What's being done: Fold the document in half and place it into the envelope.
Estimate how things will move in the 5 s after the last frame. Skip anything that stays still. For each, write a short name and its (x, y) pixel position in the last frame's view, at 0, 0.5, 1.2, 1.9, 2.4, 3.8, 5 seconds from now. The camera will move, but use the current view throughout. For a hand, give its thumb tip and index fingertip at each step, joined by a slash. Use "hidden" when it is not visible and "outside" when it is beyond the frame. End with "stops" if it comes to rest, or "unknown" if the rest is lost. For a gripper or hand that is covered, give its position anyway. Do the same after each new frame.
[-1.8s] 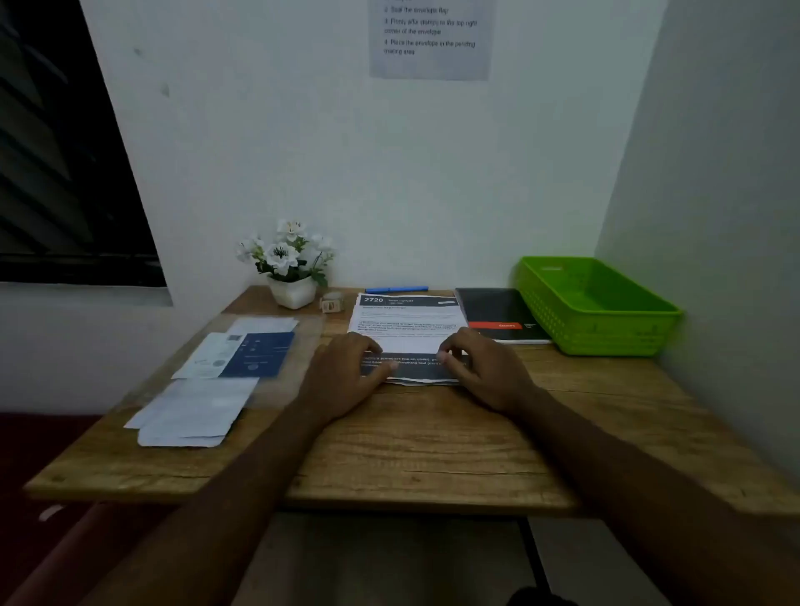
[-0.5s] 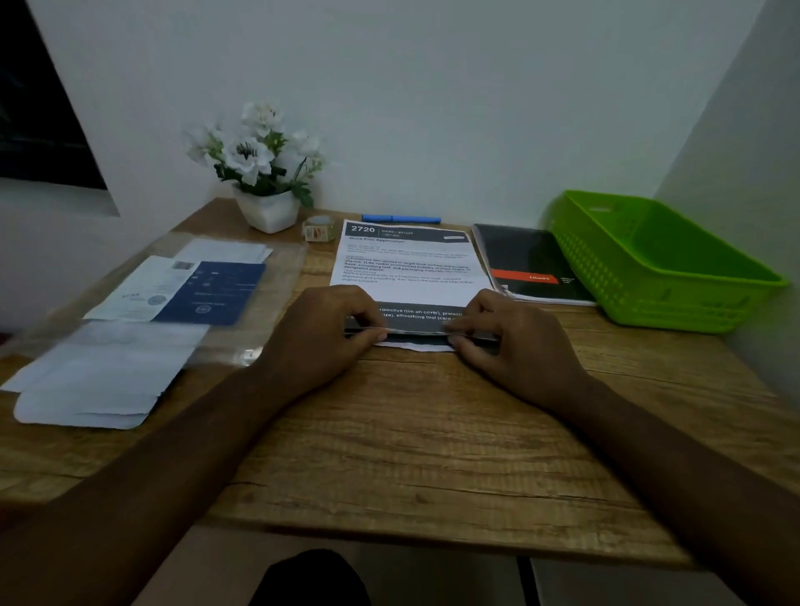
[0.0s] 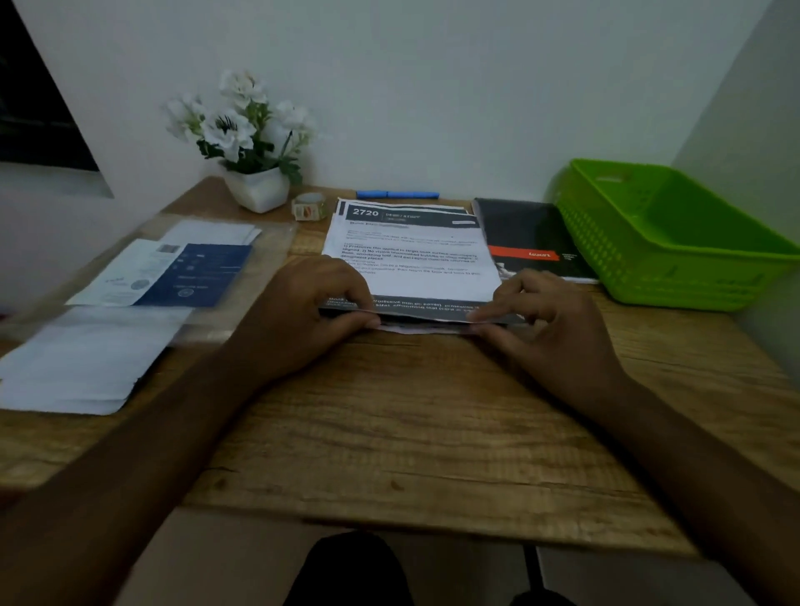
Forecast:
printed paper document: (414, 260) (421, 359) (411, 366) (417, 358) (423, 351) (425, 370) (417, 365)
left hand: (378, 322)/(372, 307) (351, 464)/(357, 443) (353, 365)/(355, 361) (371, 281)/(347, 238) (373, 291)/(349, 228) (360, 319)/(377, 282) (362, 315)/(358, 281)
right hand: (468, 330)/(468, 316) (534, 489)/(519, 463) (501, 410)/(481, 411) (450, 289)/(466, 253) (448, 293)/(468, 236) (467, 322)/(456, 300) (452, 339)/(453, 278)

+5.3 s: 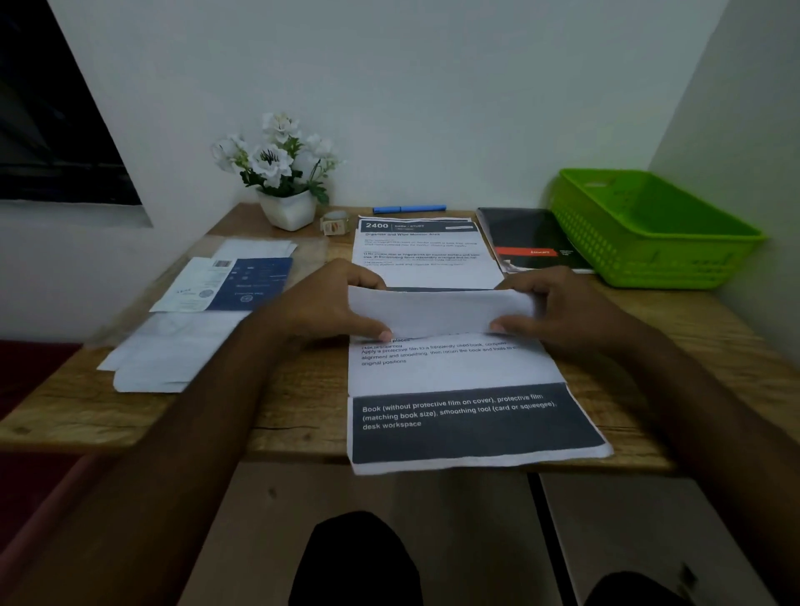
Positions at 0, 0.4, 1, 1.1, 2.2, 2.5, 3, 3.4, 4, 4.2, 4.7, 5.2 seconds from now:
printed paper document: (460, 369) (464, 390) (459, 390) (459, 392) (445, 385) (442, 373) (439, 372) (447, 367) (457, 367) (459, 367) (462, 366) (449, 367)
left hand: (396, 336)/(391, 313) (356, 336)/(384, 337) (400, 390)/(405, 342) (401, 389)/(409, 339) (355, 376)/(386, 367) (356, 362)/(392, 348) (418, 376)/(421, 356) (397, 381)/(407, 350) (363, 362)/(379, 338) (358, 360)/(380, 340) (373, 368)/(384, 345) (231, 356)/(240, 329)
right hand: (491, 328)/(487, 307) (495, 358)/(481, 347) (492, 387)/(472, 343) (492, 389)/(468, 338) (514, 371)/(474, 348) (511, 393)/(484, 345) (431, 380)/(417, 342) (516, 380)/(486, 352) (555, 373)/(535, 350) (555, 375)/(537, 348) (554, 364)/(534, 339) (383, 353)/(367, 338)

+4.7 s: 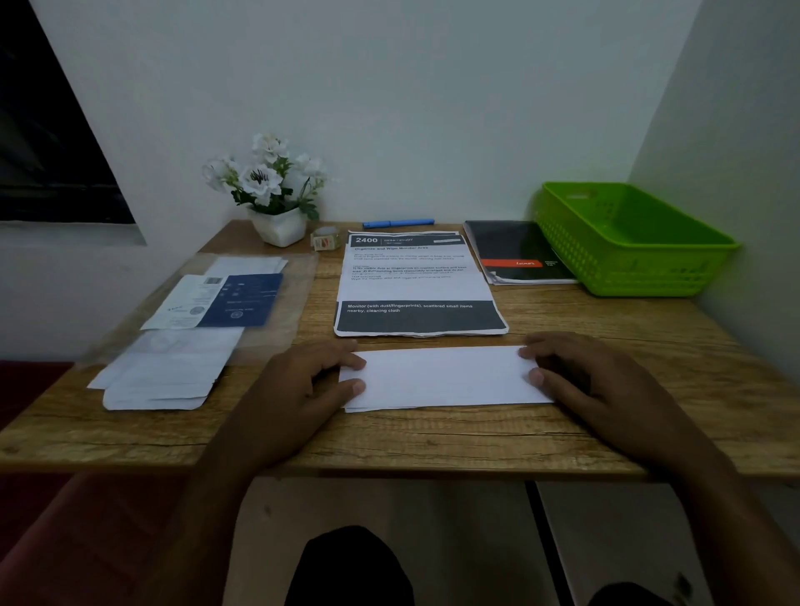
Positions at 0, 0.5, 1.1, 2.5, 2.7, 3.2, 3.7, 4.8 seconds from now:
white paper envelope: (171, 359) (171, 359) (160, 364) (288, 258) (306, 267) (366, 280) (386, 283) (372, 272)
left hand: (360, 380)/(370, 357) (219, 372)/(227, 346) (163, 349)/(172, 342) (174, 296)/(185, 300) (191, 265)/(209, 285) (287, 250)/(291, 258) (428, 311)/(400, 230) (427, 305)/(415, 222)
right hand: (535, 373)/(517, 349) (367, 366)/(352, 351) (176, 390)/(171, 364) (428, 224)/(424, 208) (476, 229)/(475, 215) (507, 252)/(518, 223) (501, 272)/(497, 261) (476, 259)/(463, 248)

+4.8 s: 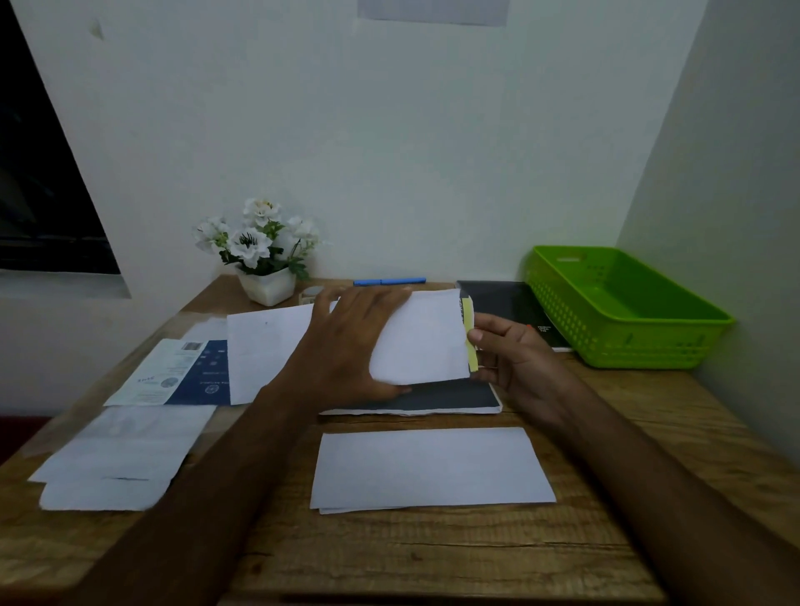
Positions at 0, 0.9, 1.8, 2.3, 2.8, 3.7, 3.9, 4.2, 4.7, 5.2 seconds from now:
printed paper document: (429, 467) (429, 467) (429, 467) (429, 467) (428, 469) (490, 309) (511, 274) (494, 297) (488, 316) (466, 336)
white paper envelope: (356, 347) (364, 360) (366, 357) (342, 337) (322, 325) (290, 310) (297, 310) (294, 314) (287, 318) (315, 330)
left hand: (415, 383)/(403, 293) (421, 404)/(421, 309) (431, 408)/(416, 303) (396, 370)/(381, 293) (376, 357)/(357, 284) (348, 334)/(320, 269) (351, 340)/(326, 270) (351, 341)/(327, 270) (350, 351)/(330, 270) (374, 371)/(367, 288)
right hand: (467, 333)/(453, 318) (457, 362)/(449, 339) (449, 379)/(448, 325) (476, 333)/(480, 332) (500, 465)/(489, 418) (567, 314)/(569, 298) (581, 298)/(587, 289) (567, 308)/(572, 294) (555, 314)/(559, 292) (535, 324)/(538, 292)

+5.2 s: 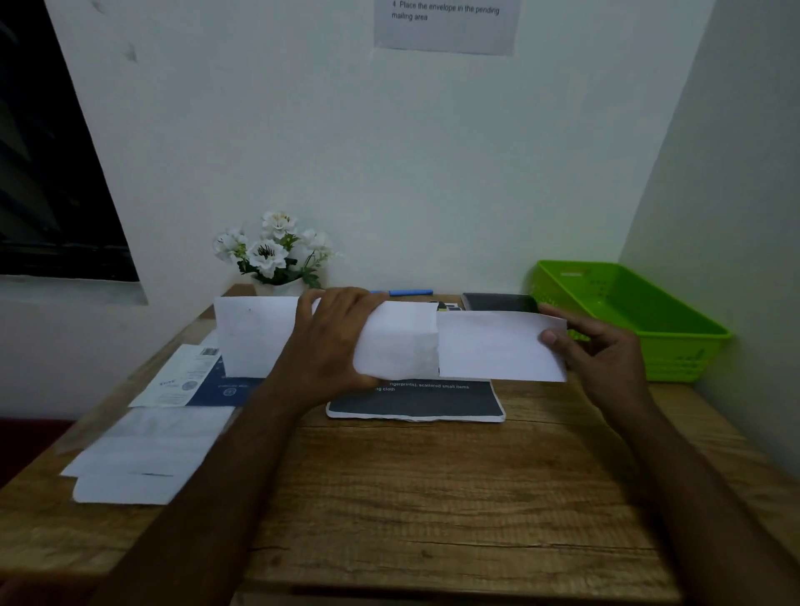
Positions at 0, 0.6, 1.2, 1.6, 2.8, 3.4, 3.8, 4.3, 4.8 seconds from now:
white paper envelope: (330, 337) (327, 340) (342, 347) (365, 359) (368, 360) (372, 363) (405, 313) (491, 290) (444, 345)
left hand: (385, 378)/(380, 298) (386, 373)/(377, 298) (404, 384)/(392, 302) (428, 398)/(418, 311) (434, 400)/(447, 317) (439, 411)/(462, 336) (486, 390)/(468, 340) (434, 337)/(428, 325) (368, 314)/(380, 302)
right hand: (540, 335)/(543, 305) (533, 343)/(528, 314) (532, 333)/(528, 333) (499, 350)/(500, 350) (488, 356)/(472, 357) (478, 368)/(471, 361) (479, 362)/(490, 360) (455, 387)/(437, 365) (576, 314)/(588, 306)

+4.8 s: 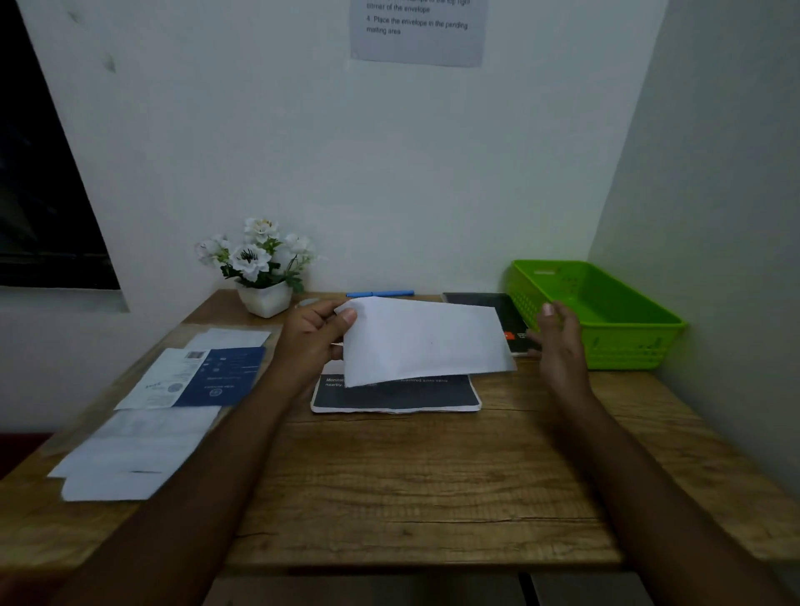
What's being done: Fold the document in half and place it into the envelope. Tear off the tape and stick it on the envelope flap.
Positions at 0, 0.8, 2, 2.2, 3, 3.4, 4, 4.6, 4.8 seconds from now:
white paper envelope: (422, 340) (447, 444) (419, 452) (424, 453) (421, 461) stops
small tape roll: (308, 302) (308, 302) (308, 302) (308, 302) (308, 302) (308, 302) (310, 308) (334, 295) (352, 286)
left hand: (350, 312)/(360, 301) (330, 417)/(336, 376) (374, 462)/(370, 413) (371, 459)/(370, 414) (349, 363)/(352, 356) (315, 310)/(305, 295) (319, 310)/(304, 289) (345, 302)/(332, 282) (362, 299)/(351, 277)
right hand: (544, 308)/(556, 301) (542, 445)/(530, 392) (475, 467)/(466, 412) (491, 471)/(471, 417) (451, 394)/(441, 388) (353, 348)/(349, 350) (324, 322)/(327, 310) (340, 304)/(347, 287) (357, 302)/(363, 277)

